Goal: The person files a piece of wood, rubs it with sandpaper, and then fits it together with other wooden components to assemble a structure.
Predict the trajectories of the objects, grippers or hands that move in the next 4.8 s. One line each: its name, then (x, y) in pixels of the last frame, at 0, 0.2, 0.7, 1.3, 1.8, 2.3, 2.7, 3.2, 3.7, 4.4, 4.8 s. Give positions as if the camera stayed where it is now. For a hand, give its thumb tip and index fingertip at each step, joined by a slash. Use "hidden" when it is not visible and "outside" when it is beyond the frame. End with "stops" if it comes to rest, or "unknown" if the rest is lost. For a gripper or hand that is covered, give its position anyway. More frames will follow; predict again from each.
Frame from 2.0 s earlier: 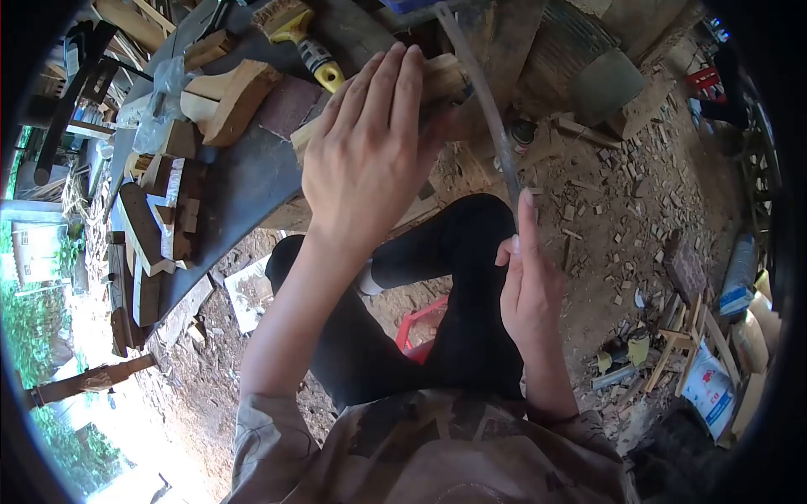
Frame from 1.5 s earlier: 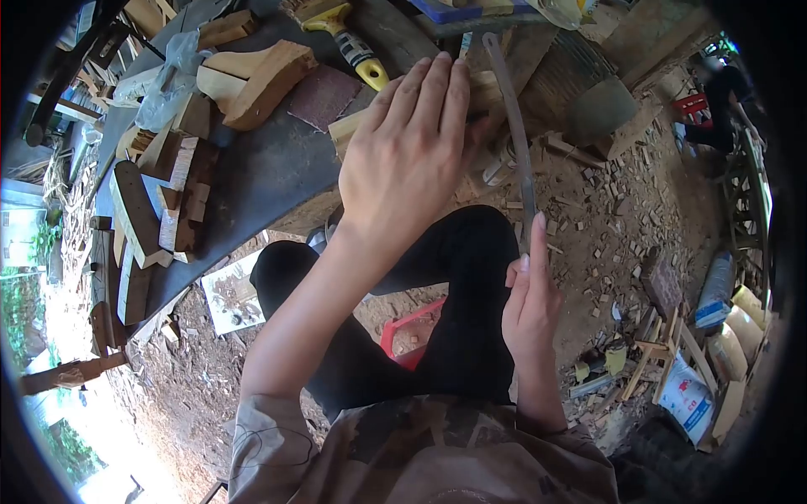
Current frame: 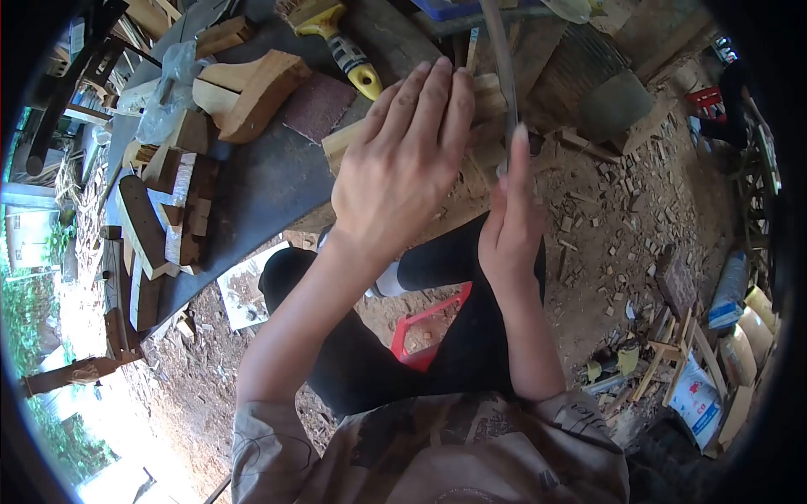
long flat metal file: (507, 73) (505, 88) (506, 71) (509, 89) (508, 119) (506, 75) (507, 82) (508, 70) (513, 104) (506, 91) (494, 87)
left hand: (446, 128)/(455, 74) (449, 123)/(454, 63) (464, 128)/(464, 77) (461, 127)/(464, 72) (458, 121)/(464, 74) (458, 118)/(466, 75) (459, 117)/(467, 79) (458, 123)/(468, 81) (458, 129)/(464, 82) (483, 126)/(462, 83) (482, 135)/(461, 90)
right hand: (505, 181)/(522, 128) (491, 214)/(509, 173) (489, 195)/(512, 144) (483, 198)/(500, 162) (479, 216)/(494, 184) (493, 173)/(519, 124) (495, 181)/(511, 122) (497, 165)/(523, 110) (494, 197)/(517, 159) (519, 217)/(530, 138) (527, 234)/(532, 151)

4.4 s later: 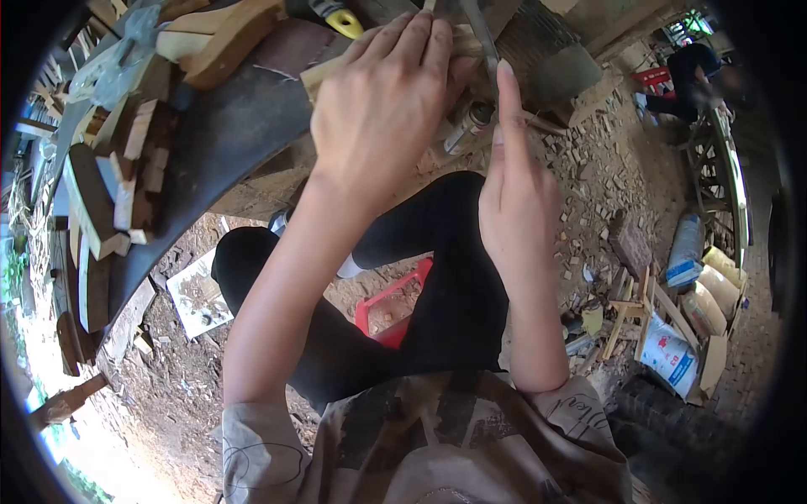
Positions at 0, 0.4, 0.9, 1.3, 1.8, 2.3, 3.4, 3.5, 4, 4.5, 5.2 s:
long flat metal file: (483, 34) (477, 25) (496, 57) (491, 56) (524, 54) (513, 79) (509, 64) (501, 38) (495, 35) (495, 45) (497, 43)
right hand: (496, 153)/(507, 73) (509, 164)/(514, 78) (568, 194)/(549, 110) (585, 146)/(547, 78) (659, 139)/(601, 55) (589, 218)/(563, 134) (554, 241)/(545, 150) (536, 208)/(538, 107) (541, 209)/(542, 112) (550, 202)/(536, 108) (547, 204)/(525, 107)

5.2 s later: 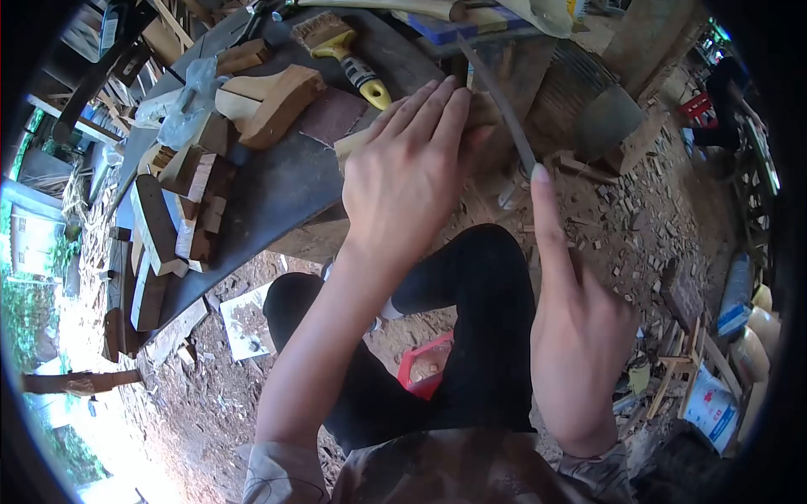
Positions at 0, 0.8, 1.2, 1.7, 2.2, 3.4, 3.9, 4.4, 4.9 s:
long flat metal file: (506, 107) (507, 104) (500, 94) (481, 65) (506, 107) (507, 108) (495, 94) (493, 86) (505, 114)
right hand: (563, 266)/(533, 171) (557, 261)/(542, 164) (562, 251)/(530, 163) (551, 217)/(516, 128) (563, 254)/(536, 163) (513, 228)/(512, 224) (502, 213)/(503, 204) (495, 180)/(498, 164) (488, 210)/(490, 200)

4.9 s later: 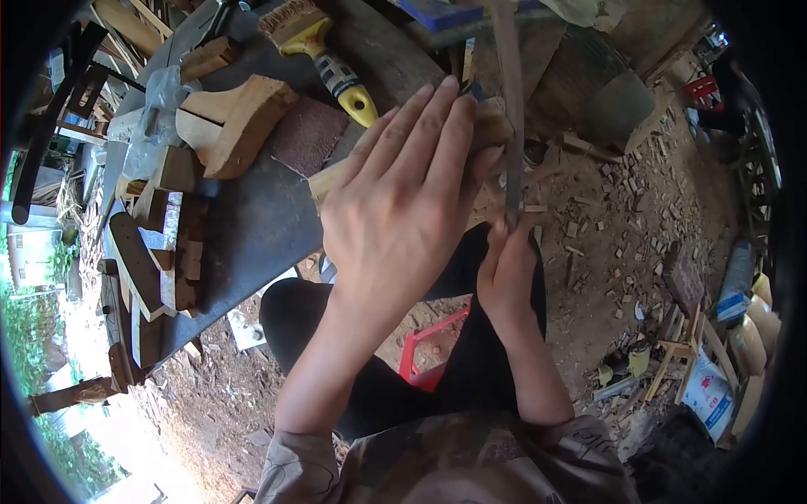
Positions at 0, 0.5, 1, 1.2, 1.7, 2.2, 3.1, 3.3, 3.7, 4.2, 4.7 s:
long flat metal file: (514, 113) (519, 134) (524, 99) (529, 126) (536, 71) (533, 56) (521, 109) (521, 69) (530, 66) (519, 120) (553, 71)
left hand: (479, 145)/(465, 100) (479, 143)/(458, 98) (482, 147)/(464, 102) (483, 148)/(461, 103) (479, 143)/(459, 95) (446, 159)/(463, 100) (472, 154)/(465, 99) (476, 154)/(467, 102) (482, 154)/(467, 103) (479, 148)/(462, 100) (478, 158)/(464, 104)
right hand: (493, 224)/(495, 212) (486, 213)/(483, 206) (494, 192)/(492, 174) (476, 205)/(476, 193) (484, 192)/(486, 173) (487, 182)/(489, 162) (479, 194)/(484, 177) (482, 176)/(484, 158) (480, 179)/(485, 158) (473, 154)/(480, 129) (476, 180)/(482, 161)

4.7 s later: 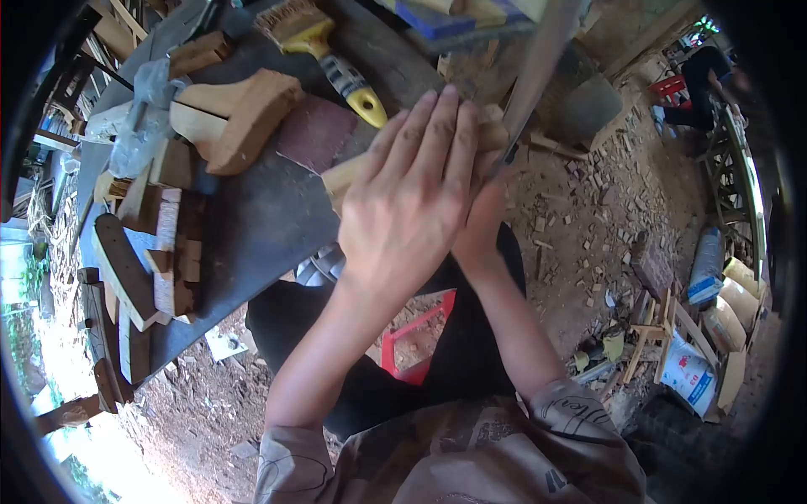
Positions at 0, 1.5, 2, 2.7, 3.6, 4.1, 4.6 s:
long flat metal file: (535, 78) (518, 118) (535, 72) (511, 125) (510, 138) (526, 104) (549, 63)
right hand: (462, 177)/(465, 160) (462, 197)/(473, 169) (465, 172)/(467, 157) (458, 191)/(473, 155) (467, 206)/(473, 185) (461, 195)/(476, 170) (465, 177)/(473, 162)

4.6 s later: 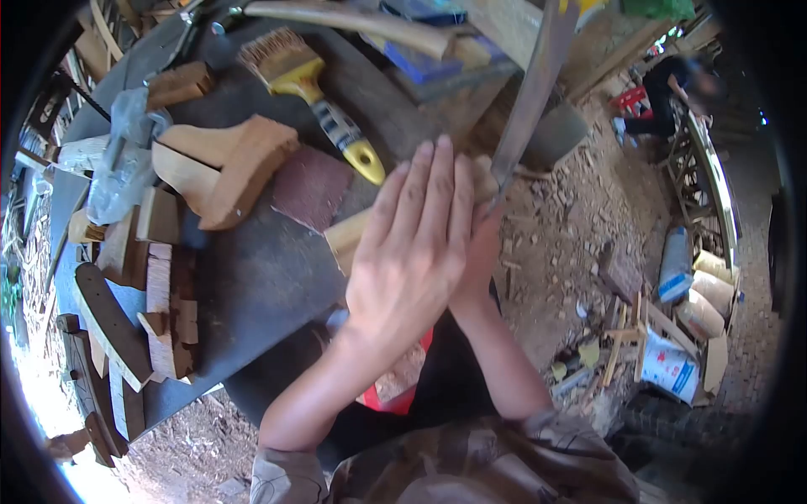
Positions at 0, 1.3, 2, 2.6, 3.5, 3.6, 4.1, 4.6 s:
long flat metal file: (530, 107) (503, 151) (484, 190) (451, 131) (467, 136) (461, 144) (509, 116) (493, 142)
pale oblong wood piece: (411, 212) (409, 214) (411, 214) (427, 215) (410, 214) (408, 215) (398, 217) (399, 215)
left hand: (464, 209)/(452, 163) (465, 202)/(452, 157) (466, 202)/(459, 159) (473, 199)/(461, 159) (456, 204)/(444, 157) (457, 201)/(445, 153) (453, 206)/(439, 156) (452, 207)/(435, 155)
right hand: (449, 222)/(455, 205) (446, 241)/(451, 224) (435, 240)/(445, 221) (434, 230)/(435, 217) (428, 211)/(428, 202) (420, 223)/(421, 215) (416, 204)/(420, 191) (415, 222)/(424, 203)

